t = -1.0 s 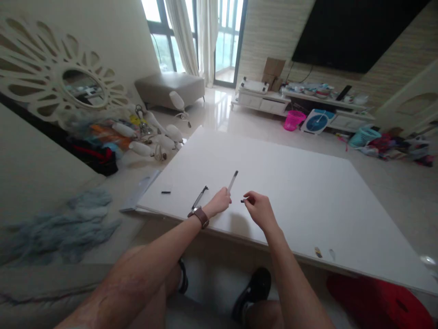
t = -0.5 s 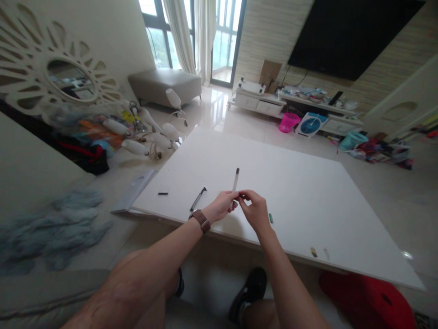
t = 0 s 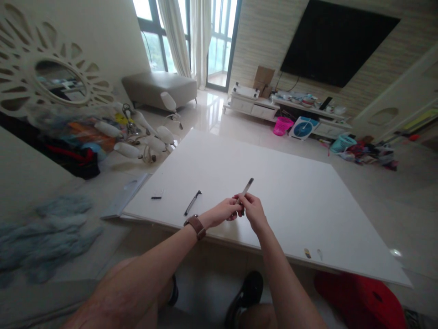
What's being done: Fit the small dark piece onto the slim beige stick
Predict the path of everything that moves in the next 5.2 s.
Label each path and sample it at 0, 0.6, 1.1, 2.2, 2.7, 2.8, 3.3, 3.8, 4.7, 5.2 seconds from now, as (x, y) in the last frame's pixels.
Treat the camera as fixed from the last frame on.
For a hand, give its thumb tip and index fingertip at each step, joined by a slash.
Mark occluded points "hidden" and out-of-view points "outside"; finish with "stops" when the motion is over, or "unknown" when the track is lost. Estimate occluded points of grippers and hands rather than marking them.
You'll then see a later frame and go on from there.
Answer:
beige toothbrush with dark bristles: (244, 191) (282, 184) (247, 192) (249, 195) (251, 194) (243, 201) (243, 201) (249, 195) (244, 201) (247, 199)
small dark razor cartridge: (239, 202) (239, 203) (241, 203) (233, 193) stops
left hand: (244, 209)/(241, 213) (242, 203)/(238, 204) (244, 201)/(241, 205) (234, 196)/(235, 197) (234, 196)/(236, 196) stops
right hand: (239, 192)/(236, 197) (275, 186)/(270, 183) (239, 197)/(240, 202) (248, 195)/(246, 200) (250, 194)/(247, 199) (246, 196)/(244, 202) (246, 197)/(245, 202) (248, 195)/(247, 200) (247, 197)/(246, 203) (250, 196)/(249, 201)

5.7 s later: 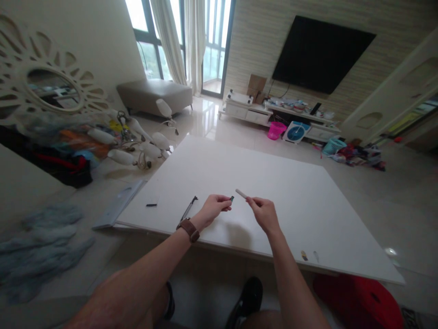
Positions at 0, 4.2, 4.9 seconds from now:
beige toothbrush with dark bristles: (247, 198) (297, 148) (237, 193)
small dark razor cartridge: (231, 199) (223, 196) (223, 193)
left hand: (234, 202)/(233, 203) (225, 200)/(225, 192) (222, 187)/(224, 185)
right hand: (247, 198)/(246, 205) (267, 169)/(263, 172) (231, 194)/(231, 199)

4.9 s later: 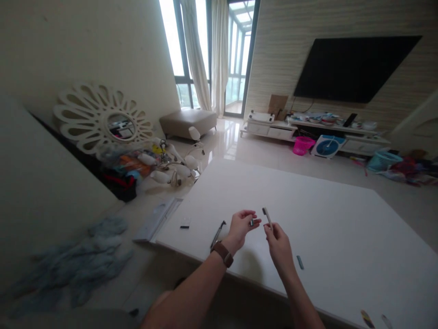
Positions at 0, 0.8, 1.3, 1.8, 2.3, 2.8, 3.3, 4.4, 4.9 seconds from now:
beige toothbrush with dark bristles: (270, 224) (287, 231) (280, 229) (288, 230) (277, 236) (279, 240) (287, 231) stops
small dark razor cartridge: (254, 222) (274, 232) (266, 220) stops
left hand: (253, 216)/(255, 214) (276, 234)/(273, 231) (268, 225)/(266, 224) (266, 227)/(265, 225) stops
right hand: (264, 225)/(263, 230) (277, 232)/(278, 232) (280, 231)/(273, 231) (285, 231)/(281, 239) (282, 234)/(278, 239) (283, 234)/(280, 243) (283, 233)/(279, 239) (282, 234)/(278, 242) (283, 234)/(280, 243)

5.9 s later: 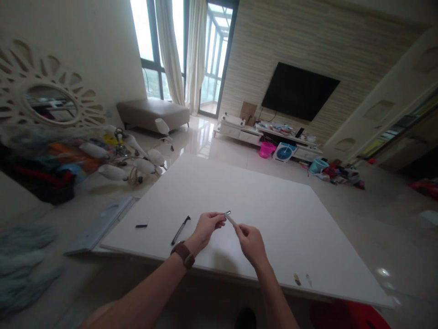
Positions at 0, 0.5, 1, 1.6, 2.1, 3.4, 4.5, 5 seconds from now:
beige toothbrush with dark bristles: (236, 227) (241, 224) (246, 220) (245, 221) (243, 221) (247, 221) (234, 227) (250, 219)
right hand: (239, 223)/(238, 232) (241, 222)/(239, 232) (243, 221)/(240, 230) (241, 222)/(240, 232) (241, 221)/(240, 229) (243, 222)/(240, 226) (239, 225)/(236, 226) (246, 220)/(244, 222)

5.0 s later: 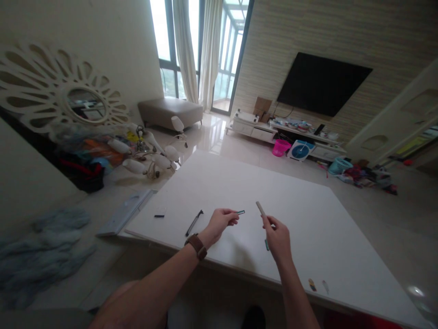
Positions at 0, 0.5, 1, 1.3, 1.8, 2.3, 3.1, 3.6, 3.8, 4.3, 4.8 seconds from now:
beige toothbrush with dark bristles: (264, 217) (255, 217) (259, 216) (258, 213) (252, 217) (248, 222) (260, 217) (254, 219) (251, 222) (265, 215) (248, 222)
small dark razor cartridge: (241, 212) (244, 220) (247, 214) (241, 209) (240, 208) (243, 212) stops
left hand: (239, 216)/(240, 216) (243, 223)/(244, 222) (248, 218)/(247, 218) (244, 213)/(242, 215) (240, 213)/(241, 215) (240, 215)/(241, 218) stops
right hand: (260, 217)/(257, 219) (248, 220)/(247, 220) (246, 219)/(248, 223) (252, 215)/(248, 218) (255, 217)/(251, 221) (254, 218)/(250, 222) (256, 217)/(252, 222) (256, 219)/(253, 224) (254, 219)/(251, 227) (261, 216)/(257, 222) (253, 219)/(251, 228)

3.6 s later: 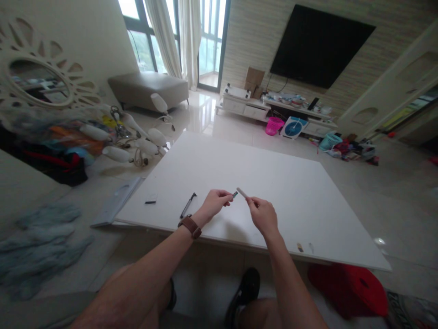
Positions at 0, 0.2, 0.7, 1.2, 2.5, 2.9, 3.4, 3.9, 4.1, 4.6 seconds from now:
beige toothbrush with dark bristles: (247, 198) (244, 201) (258, 194) (241, 202) (249, 196) (252, 194) (253, 195) (251, 196) (249, 195) (247, 198)
small dark razor cartridge: (235, 194) (234, 196) (237, 195) (236, 193) (236, 194) (241, 200) (242, 203) (237, 198) (236, 196) (233, 195)
left hand: (234, 197)/(235, 200) (233, 198)/(235, 200) (235, 198)/(235, 201) (235, 197)/(236, 200) (235, 197)/(236, 200) (240, 203)/(241, 205) (242, 207)/(243, 206) (239, 198)/(237, 197) (239, 198)/(237, 198) (235, 195)/(235, 195)
right hand: (249, 198)/(246, 203) (247, 199)/(244, 206) (253, 196)/(250, 202) (246, 198)/(245, 207) (250, 197)/(248, 205) (245, 197)/(244, 199) (245, 198)/(244, 201) (239, 200)/(240, 201) (239, 199)/(241, 200) (245, 199)/(241, 203)

